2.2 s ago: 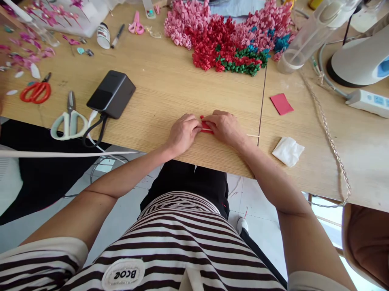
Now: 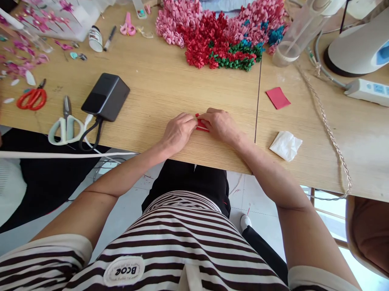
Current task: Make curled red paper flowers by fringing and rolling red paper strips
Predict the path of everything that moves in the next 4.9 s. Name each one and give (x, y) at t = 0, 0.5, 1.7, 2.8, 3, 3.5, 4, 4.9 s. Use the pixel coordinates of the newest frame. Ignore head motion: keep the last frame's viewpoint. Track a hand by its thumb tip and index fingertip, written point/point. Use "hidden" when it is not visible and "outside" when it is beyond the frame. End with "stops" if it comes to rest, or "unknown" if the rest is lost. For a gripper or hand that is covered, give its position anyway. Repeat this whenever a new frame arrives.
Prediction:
left hand: (196, 124)/(196, 131) (196, 124)/(196, 132) (197, 121)/(198, 126) (196, 121)/(201, 119) (195, 124)/(201, 122) (197, 121)/(200, 121) (197, 121)/(200, 122) (195, 115)/(201, 115)
right hand: (202, 120)/(199, 124) (202, 119)/(198, 122) (208, 122)/(207, 126) (211, 119)/(207, 124) (212, 119)/(207, 124) (211, 117)/(207, 121) stops

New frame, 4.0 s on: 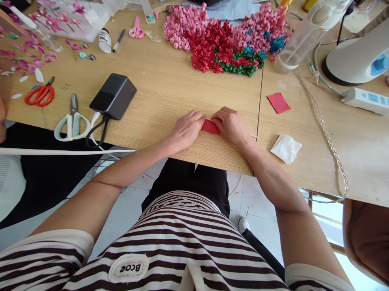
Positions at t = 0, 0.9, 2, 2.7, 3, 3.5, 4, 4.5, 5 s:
left hand: (201, 122)/(203, 124) (199, 117)/(204, 117) (199, 118)/(203, 120) (201, 118)/(203, 119) (197, 124)/(201, 125) (197, 133)/(201, 127) (198, 133)/(202, 128) (197, 133)/(201, 130) (196, 130)/(200, 130)
right hand: (215, 119)/(210, 123) (216, 121)/(212, 123) (218, 120)/(215, 123) (218, 121)/(214, 124) (219, 121)/(215, 124) (212, 122)/(209, 127) (216, 119)/(214, 124) (215, 120)/(211, 125) (211, 125)/(210, 131)

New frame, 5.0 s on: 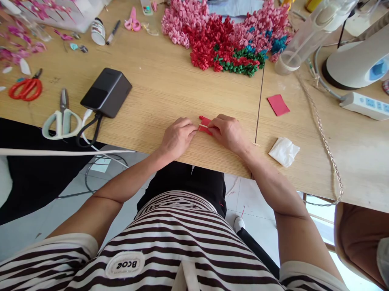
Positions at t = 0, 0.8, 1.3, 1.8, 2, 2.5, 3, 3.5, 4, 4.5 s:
right hand: (210, 126)/(209, 132) (210, 129)/(209, 134) (211, 128)/(208, 133) (213, 126)/(210, 132) (211, 126)/(209, 132) (210, 128)/(209, 133) (210, 130)/(208, 133) (210, 120)/(203, 119) (208, 120)/(202, 117) (206, 122)/(201, 124)

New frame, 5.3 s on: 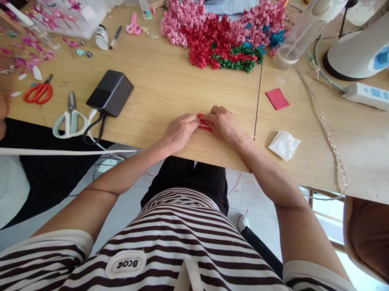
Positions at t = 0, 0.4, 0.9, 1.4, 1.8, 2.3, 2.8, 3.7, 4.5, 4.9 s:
right hand: (204, 118)/(201, 121) (203, 123)/(204, 128) (205, 117)/(202, 117) (206, 117)/(200, 117) (203, 120)/(200, 120) (201, 118)/(201, 119) (213, 114)/(207, 113) (205, 120)/(202, 120) stops

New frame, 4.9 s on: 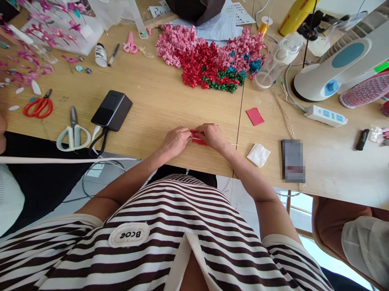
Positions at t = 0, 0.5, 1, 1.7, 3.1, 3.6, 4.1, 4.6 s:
right hand: (196, 132)/(194, 131) (195, 132)/(194, 132) (195, 132)/(194, 131) (195, 133)/(193, 134) (195, 138)/(196, 140) stops

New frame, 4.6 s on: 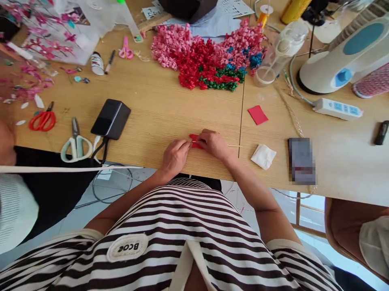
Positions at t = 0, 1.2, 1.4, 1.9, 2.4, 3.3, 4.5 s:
right hand: (198, 139)/(197, 143) (192, 140)/(192, 139) (193, 139)/(192, 139) (194, 139)/(191, 138) (193, 139)/(192, 137) (199, 132)/(196, 133) (196, 137)/(195, 137)

